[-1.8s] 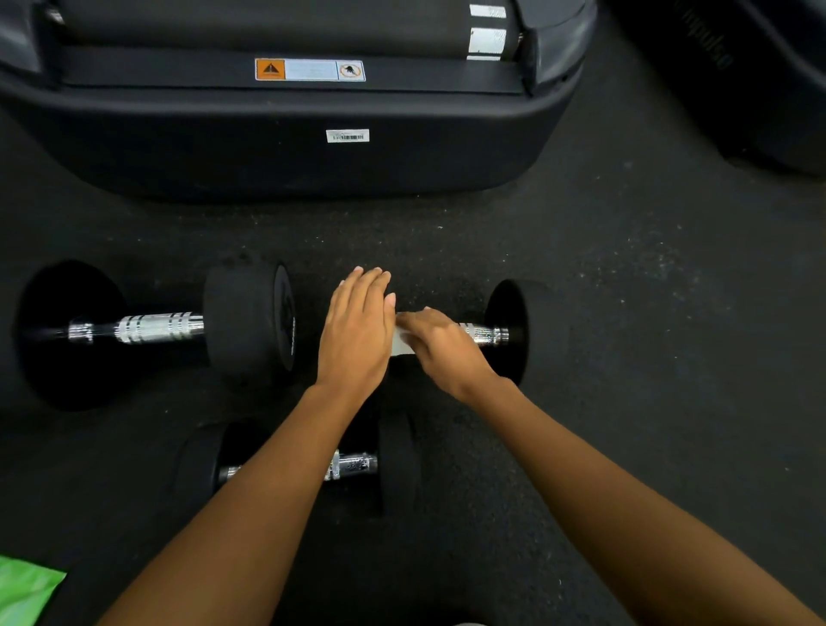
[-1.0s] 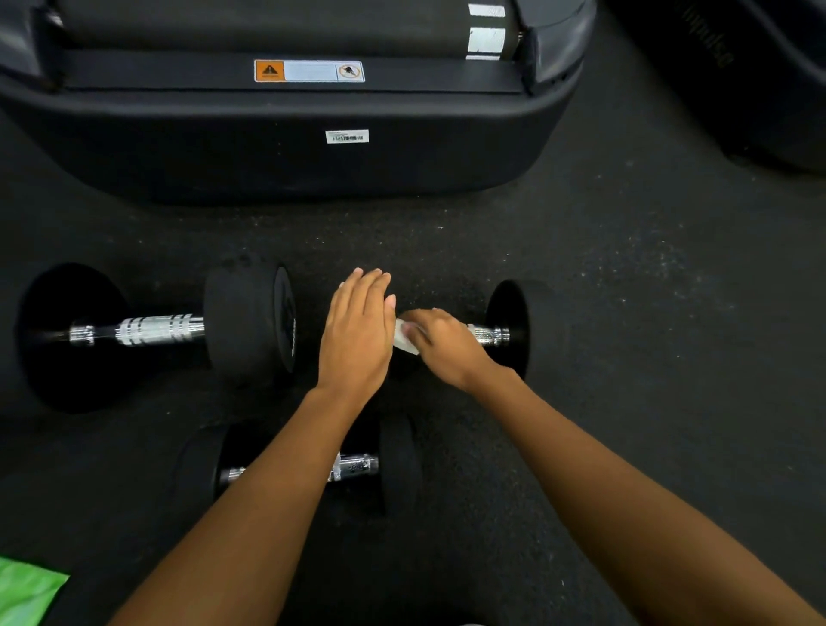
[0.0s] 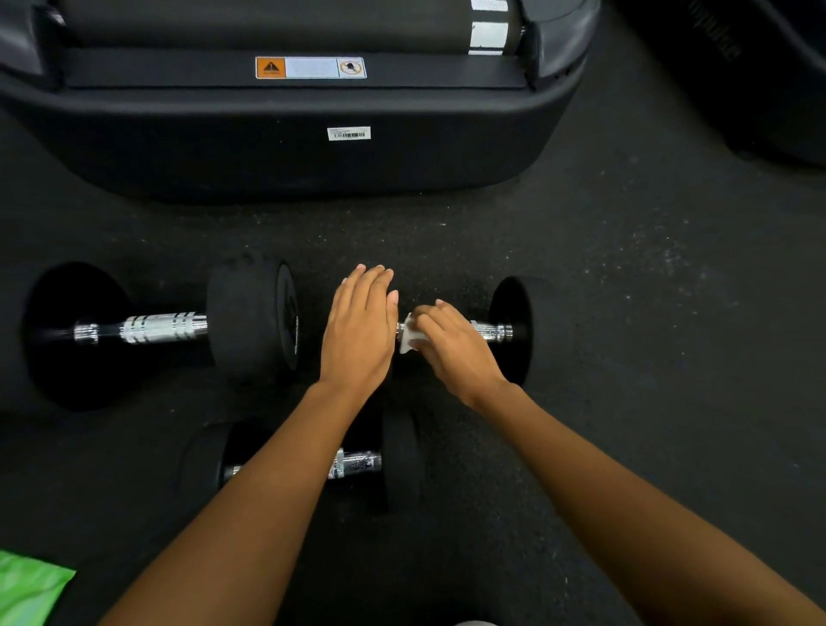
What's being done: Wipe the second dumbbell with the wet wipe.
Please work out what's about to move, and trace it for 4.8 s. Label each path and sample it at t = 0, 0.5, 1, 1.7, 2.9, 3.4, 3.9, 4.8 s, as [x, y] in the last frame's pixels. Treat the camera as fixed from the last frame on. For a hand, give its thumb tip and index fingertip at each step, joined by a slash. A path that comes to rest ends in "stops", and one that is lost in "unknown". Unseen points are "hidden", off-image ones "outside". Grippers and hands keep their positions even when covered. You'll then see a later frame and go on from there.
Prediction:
white wet wipe: [412, 336] [416, 339] [410, 338] [412, 337] [407, 336] [437, 332] [457, 336] [485, 338]
left hand: [389, 292]/[383, 268] [389, 293]/[382, 271] [389, 296]/[382, 272] [389, 294]/[382, 270] [390, 291]/[384, 272] [403, 301]/[399, 272] [438, 347]/[448, 308] [465, 356]/[477, 326]
right hand: [418, 342]/[413, 326] [419, 333]/[406, 319] [412, 340]/[404, 320] [430, 350]/[415, 331] [404, 335]/[402, 313] [448, 348]/[443, 329] [496, 320]/[482, 282] [526, 285]/[515, 276]

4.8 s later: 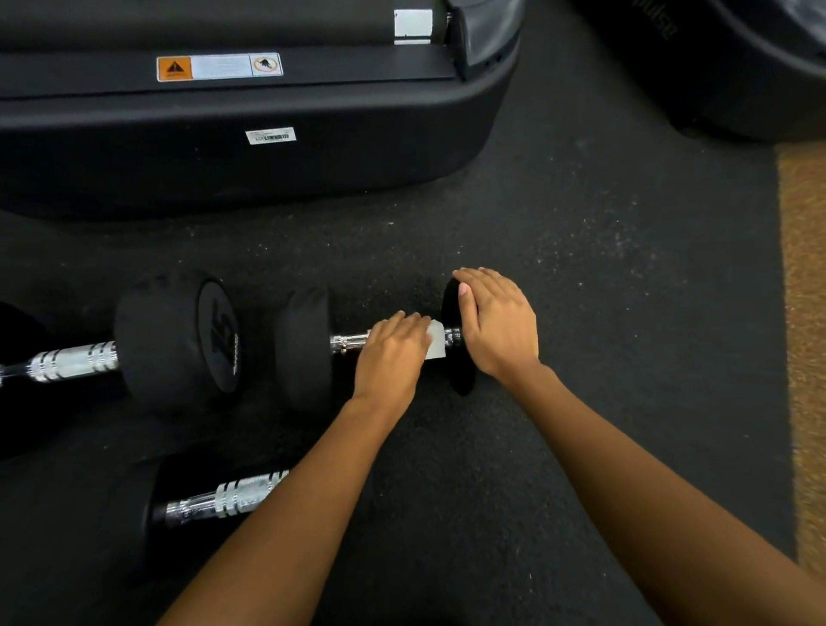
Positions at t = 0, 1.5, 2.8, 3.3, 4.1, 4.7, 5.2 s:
left hand: [415, 361]/[425, 329] [437, 330]/[443, 317] [422, 363]/[428, 335] [437, 355]/[443, 332] [432, 324]/[428, 320] [445, 332]/[445, 315] [429, 354]/[438, 323]

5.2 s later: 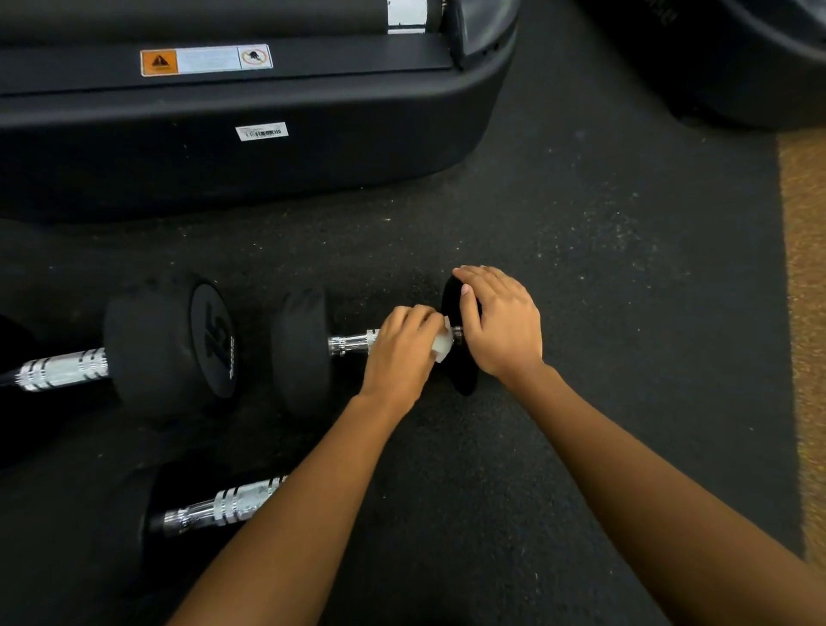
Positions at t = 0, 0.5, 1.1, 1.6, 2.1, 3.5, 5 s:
white wet wipe: [443, 341] [426, 336] [445, 334] stops
left hand: [430, 354]/[438, 322] [417, 326]/[413, 320] [434, 327]/[426, 317] [443, 326]/[437, 325] [445, 334]/[444, 318] [444, 323]/[435, 328] [440, 320]/[434, 323]

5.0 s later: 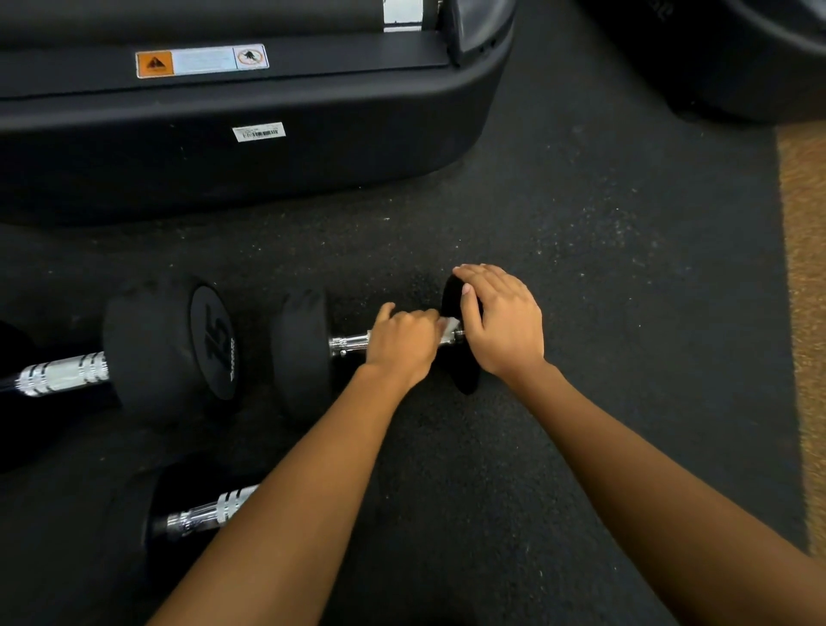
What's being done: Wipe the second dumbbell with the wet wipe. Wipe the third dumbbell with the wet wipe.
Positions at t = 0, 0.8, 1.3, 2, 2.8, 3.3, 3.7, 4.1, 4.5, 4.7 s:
white wet wipe: [449, 330] [443, 344] [446, 343] [451, 336] [448, 335] [452, 335] [439, 341] [427, 334] [339, 360] [243, 407]
left hand: [441, 319]/[434, 322] [428, 358]/[439, 330] [433, 362]/[446, 339] [447, 328]/[449, 325] [437, 352]/[444, 323] [452, 332]/[447, 324] [426, 346]/[448, 321] [419, 337]/[434, 316] [338, 378]/[337, 321] [252, 426]/[221, 357]
right hand: [469, 283]/[459, 270] [468, 284]/[458, 269] [469, 284]/[459, 270] [469, 285]/[459, 270] [468, 284]/[458, 269] [468, 285]/[458, 270] [468, 285]/[460, 269] [464, 291]/[460, 272] [354, 308]/[369, 338] [253, 395]/[267, 381]

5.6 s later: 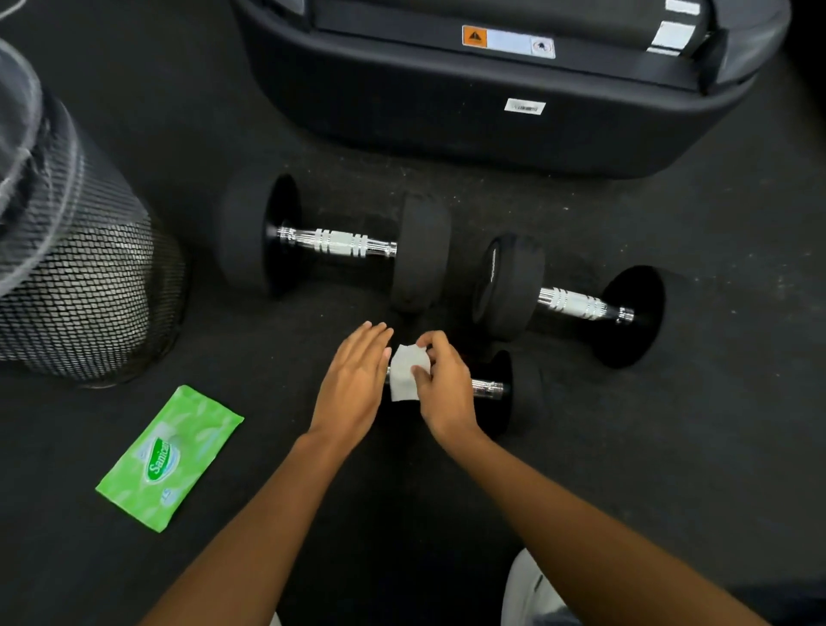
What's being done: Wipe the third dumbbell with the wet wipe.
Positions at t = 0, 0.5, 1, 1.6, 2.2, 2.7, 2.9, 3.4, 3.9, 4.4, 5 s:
right hand: [416, 365]/[414, 344] [403, 387]/[400, 362] [402, 389]/[394, 376] [420, 390]/[414, 368] [434, 402]/[417, 372] [416, 382]/[405, 354] [406, 371]/[403, 346] [404, 378]/[396, 358] [409, 383]/[400, 368] [431, 379]/[420, 357] [427, 383]/[416, 359]

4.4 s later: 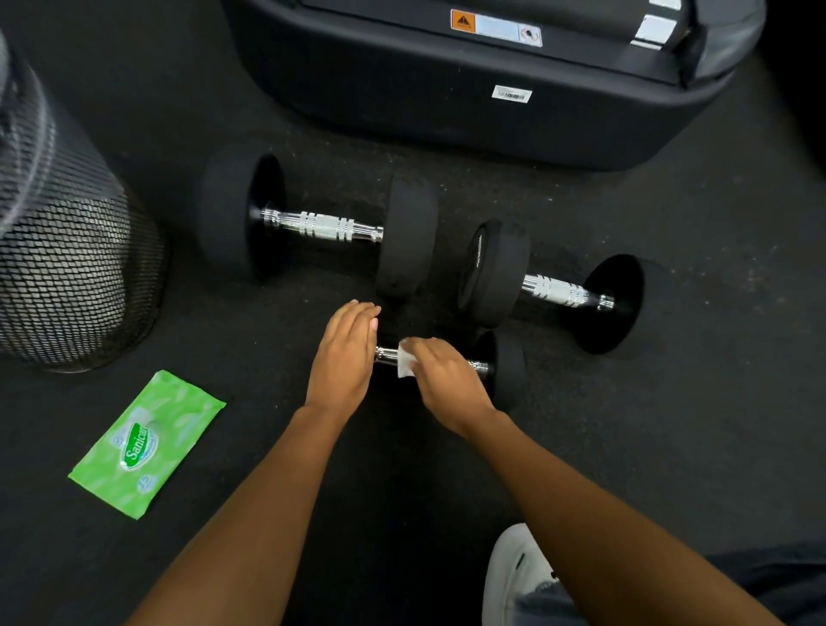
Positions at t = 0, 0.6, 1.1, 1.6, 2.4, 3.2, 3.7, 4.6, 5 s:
white wet wipe: [407, 359] [403, 362] [395, 359] [402, 360] [381, 358] [384, 354] [386, 353] [387, 358] [402, 357]
right hand: [416, 363]/[406, 342] [412, 367]/[402, 344] [411, 376]/[398, 355] [414, 375]/[404, 352] [395, 377]/[383, 348] [392, 368]/[385, 358] [393, 362]/[389, 351] [399, 369]/[391, 341] [415, 379]/[406, 359]

